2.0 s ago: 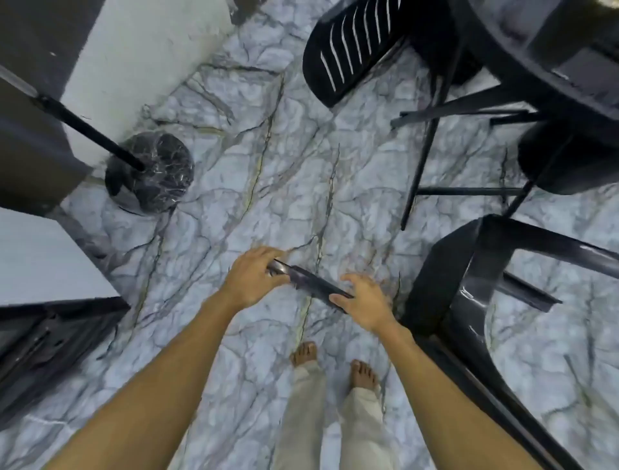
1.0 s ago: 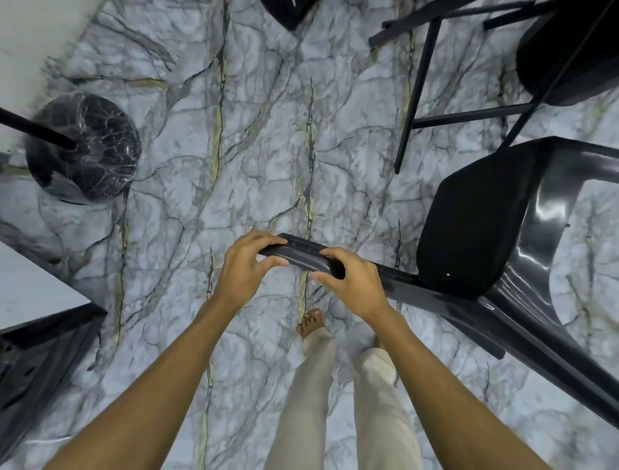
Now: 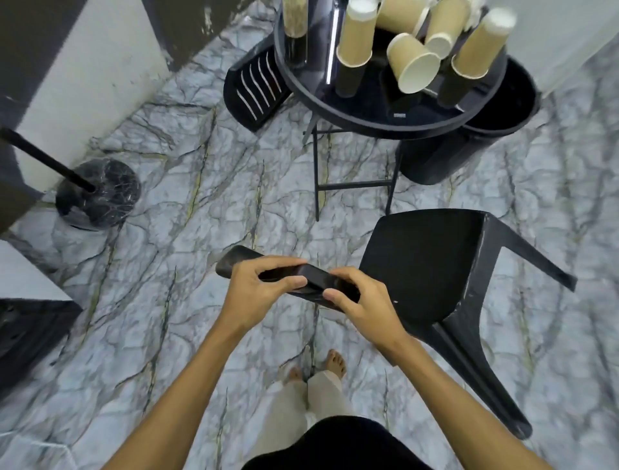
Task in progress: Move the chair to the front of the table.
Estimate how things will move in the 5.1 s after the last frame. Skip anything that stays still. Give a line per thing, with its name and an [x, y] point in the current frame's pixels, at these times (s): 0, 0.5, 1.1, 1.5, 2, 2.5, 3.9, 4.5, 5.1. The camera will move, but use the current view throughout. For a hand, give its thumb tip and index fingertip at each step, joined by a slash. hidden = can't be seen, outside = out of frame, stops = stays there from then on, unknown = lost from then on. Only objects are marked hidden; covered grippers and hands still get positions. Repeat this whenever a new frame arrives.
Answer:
black plastic chair: [416, 286] [435, 297] [509, 321] [548, 349] [560, 364] [574, 357] [417, 245] [398, 215] [397, 221]
left hand: [303, 279]/[303, 262] [348, 326]/[352, 309] outside outside outside outside [479, 296]/[461, 277] [427, 220]/[418, 208] [432, 241]/[414, 225]
right hand: [326, 288]/[327, 275] [422, 343]/[417, 320] outside outside outside outside outside outside outside

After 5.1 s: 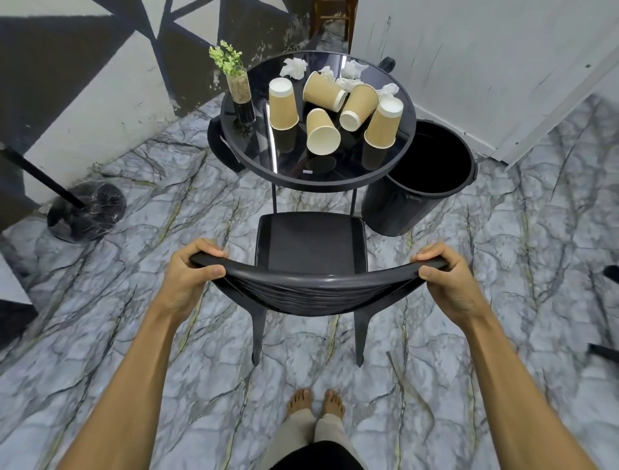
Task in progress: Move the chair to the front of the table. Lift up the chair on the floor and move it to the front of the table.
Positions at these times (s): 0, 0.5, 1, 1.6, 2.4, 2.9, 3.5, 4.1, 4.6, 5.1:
black plastic chair: [311, 264] [311, 279] [311, 277] [325, 266] stops
left hand: [227, 273]/[221, 258] [228, 335]/[223, 315] [227, 339]/[224, 324] [232, 381]/[217, 335] outside/[102, 447] outside/[34, 450] [24, 339]/[36, 334] [23, 210]/[35, 215] [70, 141]/[78, 147] [107, 64]/[113, 72]
right hand: [413, 273]/[423, 261] [423, 335]/[418, 316] [416, 340]/[413, 324] [408, 383]/[427, 341] [211, 464]/[220, 420] [114, 443]/[135, 410] [96, 311]/[115, 310] [83, 203]/[99, 207] [119, 140]/[131, 145] [144, 72]/[154, 80]

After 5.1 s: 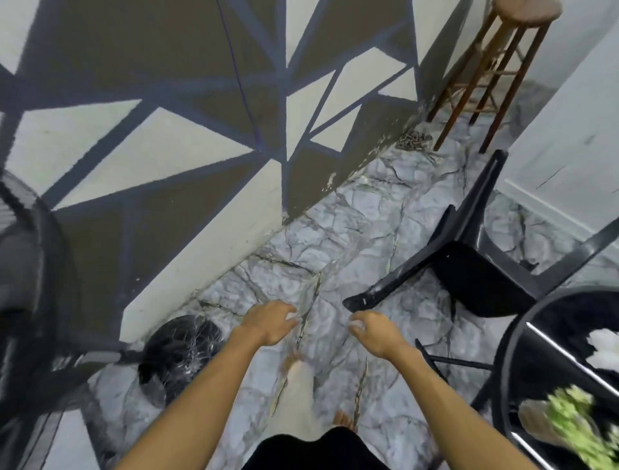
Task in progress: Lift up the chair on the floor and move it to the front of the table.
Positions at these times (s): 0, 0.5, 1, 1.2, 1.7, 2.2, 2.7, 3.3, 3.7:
black plastic chair: [464, 260] [464, 260] [464, 260] [464, 260] [464, 260] [464, 260] [461, 262] [474, 246] [484, 226]
left hand: [298, 316]/[294, 310] [316, 209]/[312, 214] [358, 166]/[356, 170] [389, 160]/[385, 165] [448, 196]/[449, 205] [430, 236]/[440, 248] [414, 255]/[418, 267] [418, 239]/[418, 254] [432, 209]/[436, 223]
right hand: [348, 324]/[350, 321] [362, 225]/[368, 224] [394, 196]/[399, 201] [412, 198]/[416, 205] [409, 233]/[407, 244] [394, 259]/[395, 274] [384, 274]/[384, 287] [400, 246]/[405, 261] [425, 213]/[434, 222]

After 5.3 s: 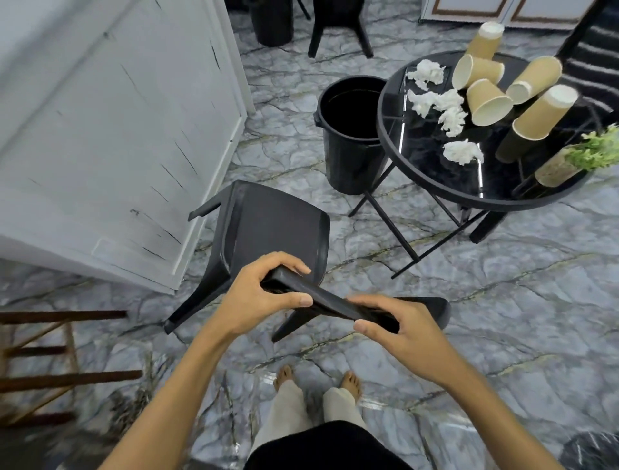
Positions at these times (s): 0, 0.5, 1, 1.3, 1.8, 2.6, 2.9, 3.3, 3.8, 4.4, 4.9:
black plastic chair: [276, 252] [241, 256] [210, 250] [206, 253] [202, 252] [211, 247] [246, 240] [310, 232] [347, 222] [352, 203] [355, 201]
left hand: [314, 298]/[308, 274] [166, 282]/[170, 261] [34, 263]/[57, 249] [41, 278]/[49, 263] [9, 272]/[29, 262] [27, 248]/[28, 240] [78, 215]/[82, 206] [182, 163]/[191, 160] [258, 105]/[267, 106] [281, 68]/[290, 73] [289, 71]/[296, 72]
right hand: [355, 323]/[347, 301] [281, 323]/[279, 298] [203, 257]/[207, 246] [193, 244]/[200, 234] [203, 221]/[209, 209] [200, 210]/[219, 201] [250, 219]/[271, 211] [347, 229]/[366, 225] [372, 204]/[394, 211] [348, 154]/[371, 169] [357, 158]/[375, 167]

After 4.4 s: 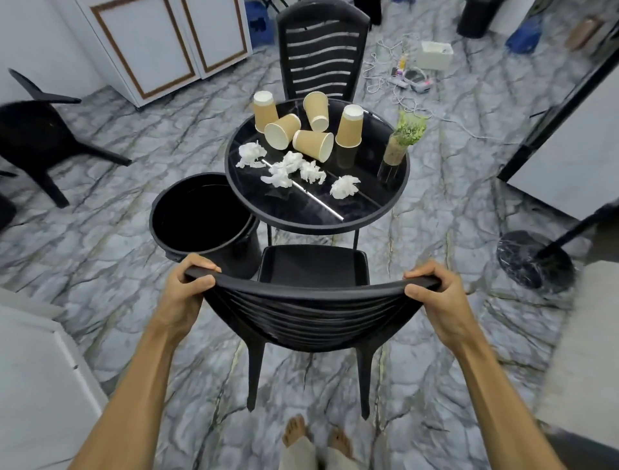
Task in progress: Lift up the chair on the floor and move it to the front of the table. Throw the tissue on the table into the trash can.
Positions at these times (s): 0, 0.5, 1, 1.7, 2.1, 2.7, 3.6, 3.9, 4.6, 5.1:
black plastic chair: [312, 291] [310, 287] [310, 301] [308, 325] [308, 327] [301, 331] stops
left hand: [216, 280]/[211, 270] [216, 272]/[210, 262] [207, 317]/[206, 302] [198, 408]/[203, 378] [202, 411]/[207, 388] [180, 381]/[189, 350] [129, 281]/[136, 254] [173, 228]/[181, 208] [238, 155]/[245, 134] [262, 166]/[271, 148]
right hand: [410, 292]/[410, 278] [396, 282]/[401, 271] [403, 330]/[402, 313] [402, 427]/[397, 395] [393, 425]/[394, 406] [293, 381]/[297, 351] [207, 279]/[224, 259] [232, 240]/[247, 228] [265, 170]/[283, 159] [276, 166]/[299, 158]

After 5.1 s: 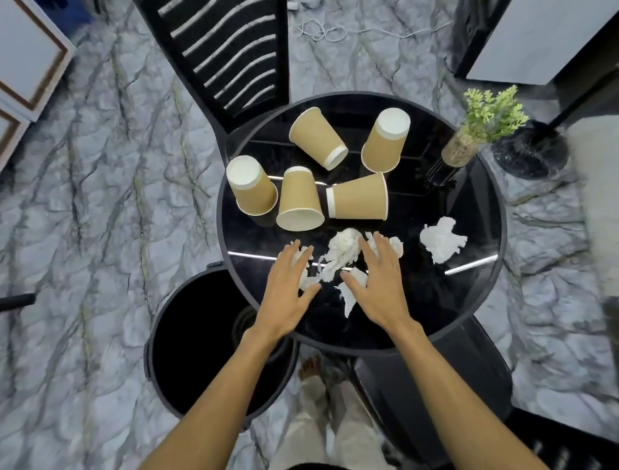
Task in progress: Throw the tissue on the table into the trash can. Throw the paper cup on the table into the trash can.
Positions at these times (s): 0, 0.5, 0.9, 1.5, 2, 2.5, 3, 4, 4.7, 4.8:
crumpled white tissues: [343, 264] [357, 261] [352, 269] [326, 282] [215, 306] [259, 345] [259, 345] [259, 345] [259, 345] hidden
left hand: [320, 282]/[311, 245] [362, 305]/[345, 227] [359, 285]/[350, 240] [332, 288]/[331, 255] [176, 345]/[147, 316] [211, 369]/[197, 353] [174, 387]/[167, 367] [309, 287]/[305, 256] [326, 196]/[316, 174] [328, 199]/[317, 178]
right hand: [342, 271]/[361, 236] [419, 246]/[443, 216] [360, 285]/[375, 238] [334, 276]/[335, 258] [164, 343]/[152, 315] [225, 354]/[225, 339] [195, 365]/[192, 355] [353, 281]/[345, 259] [350, 205]/[351, 177] [348, 211]/[350, 179]

